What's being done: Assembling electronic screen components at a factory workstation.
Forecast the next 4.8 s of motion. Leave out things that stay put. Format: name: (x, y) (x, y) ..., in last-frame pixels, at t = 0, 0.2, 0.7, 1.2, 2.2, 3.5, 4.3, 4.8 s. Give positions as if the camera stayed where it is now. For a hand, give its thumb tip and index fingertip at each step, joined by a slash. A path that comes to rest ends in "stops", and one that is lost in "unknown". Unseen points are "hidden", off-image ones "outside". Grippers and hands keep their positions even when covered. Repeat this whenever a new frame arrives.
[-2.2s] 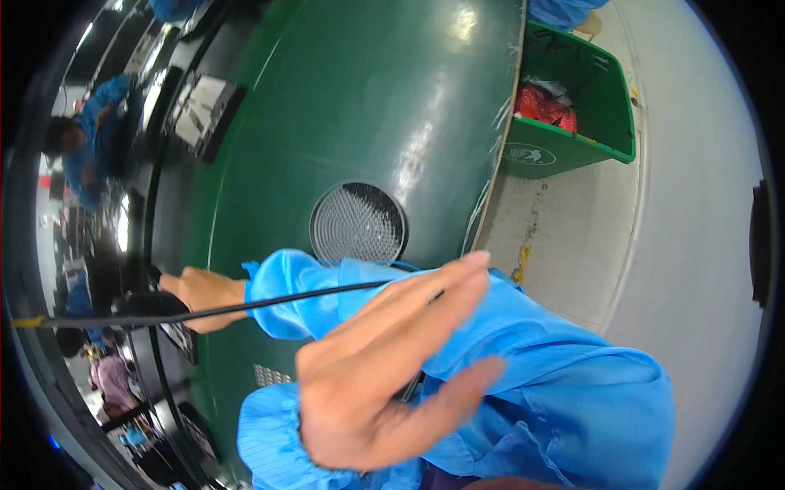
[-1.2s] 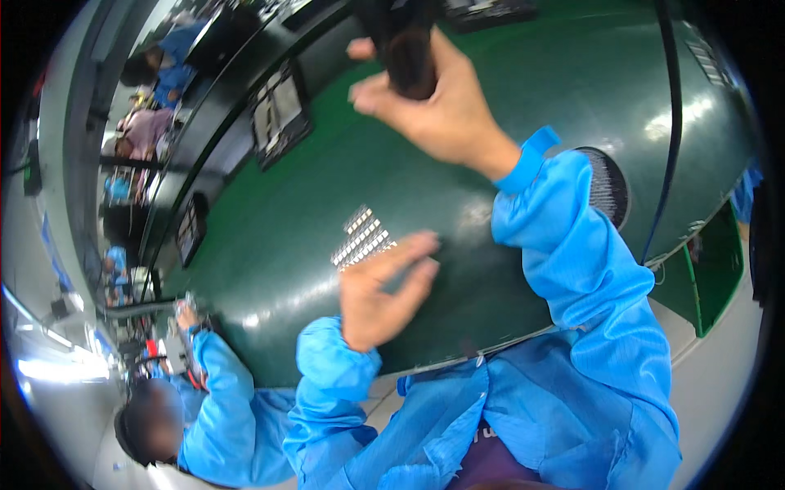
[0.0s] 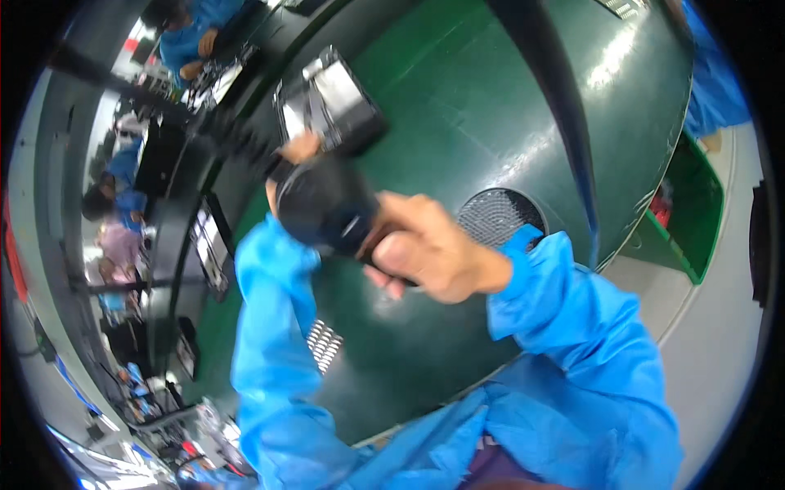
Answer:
black electric screwdriver: (334, 211) (396, 158) (464, 133) (445, 150) (343, 247) (277, 262) (274, 267) (492, 124)
black tablet screen assembly with silver back: (329, 108) (335, 203) (397, 275) (390, 283) stops
left hand: (311, 169)/(303, 136) (348, 280)/(337, 243) (441, 365)/(429, 347) (397, 352)/(395, 347) (343, 294)/(342, 289) (348, 281)/(347, 275) (349, 280)/(347, 276) (320, 333)/(293, 319)
right hand: (355, 263)/(345, 257) (407, 127)/(369, 157) (503, 129)/(414, 117) (481, 133)/(406, 122) (424, 255)/(285, 219) (294, 222)/(244, 273) (299, 265)/(255, 261) (565, 128)/(440, 91)

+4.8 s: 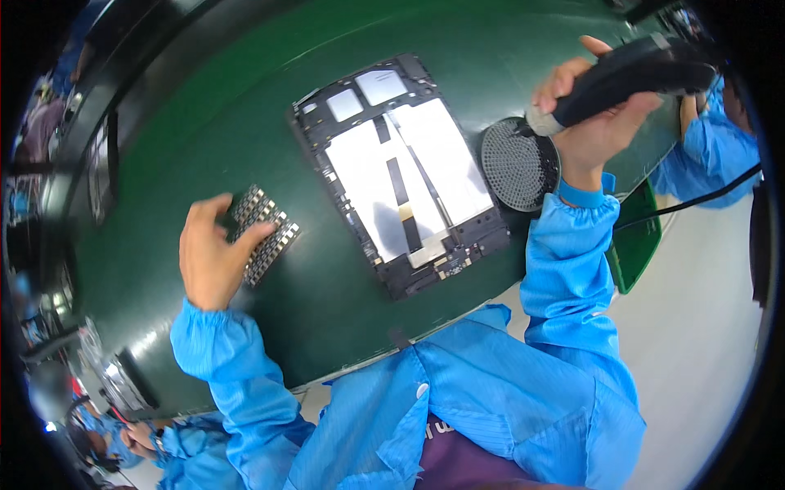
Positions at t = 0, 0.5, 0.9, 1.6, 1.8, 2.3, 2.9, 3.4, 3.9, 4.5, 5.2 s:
black electric screwdriver: (613, 83) (571, 81) (563, 70) (289, 63) (285, 64) (304, 64) (357, 27) (574, 95) (588, 111) (518, 128) (612, 85)
black tablet screen assembly with silver back: (399, 175) (399, 175) (399, 175) (399, 175) (399, 175) (399, 175) (399, 175) (405, 175) (271, 21) (254, 20) (254, 20)
black tablet screen assembly with silver back: hidden hidden hidden hidden hidden hidden hidden hidden outside outside (486, 48)
panel of small circuit boards: (261, 233) (261, 240) (257, 249) (285, 208) (291, 206) (294, 204) (297, 201) (278, 211) stops
left hand: (267, 224)/(234, 197) (255, 235)/(235, 210) (244, 229)/(235, 218) (270, 203)/(268, 196) (262, 199)/(258, 188) (252, 205)/(254, 187) (258, 210)/(263, 189) (456, 301)/(460, 278) (294, 68)/(277, 50) (433, 11)/outside (395, 163)/(410, 111)
right hand: (665, 121)/(582, 36) (638, 125)/(566, 47) (620, 107)/(541, 42) outside/(251, 46) outside/(252, 45) (357, 15)/(263, 58) (339, 57)/outside (555, 68)/(559, 18) (496, 138)/(518, 82) (467, 175)/(469, 126) (554, 105)/(560, 74)

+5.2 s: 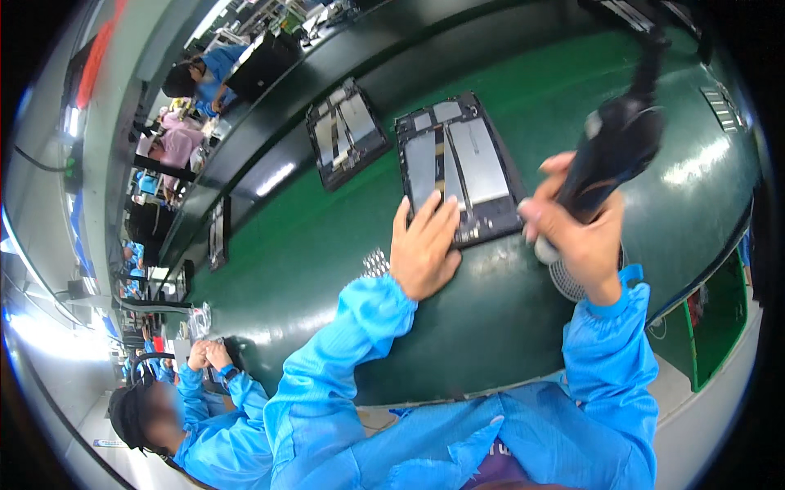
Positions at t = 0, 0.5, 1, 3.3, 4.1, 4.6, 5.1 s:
black electric screwdriver: (604, 165) (662, 152) (644, 149) (434, 161) stops
black tablet screen assembly with silver back: (456, 171) (481, 261) (506, 256) (494, 249) stops
left hand: (449, 253)/(457, 211) (485, 359)/(491, 336) (494, 298)/(478, 255) (451, 231)/(450, 231) (453, 251)/(449, 241) (448, 232)/(444, 232) (430, 232)/(429, 227)
right hand: (527, 208)/(544, 171) (608, 154)/(622, 122) (589, 159)/(603, 131) (391, 201)/(393, 164) (391, 202)/(392, 160) (389, 202)/(392, 163) (392, 213)/(395, 183)

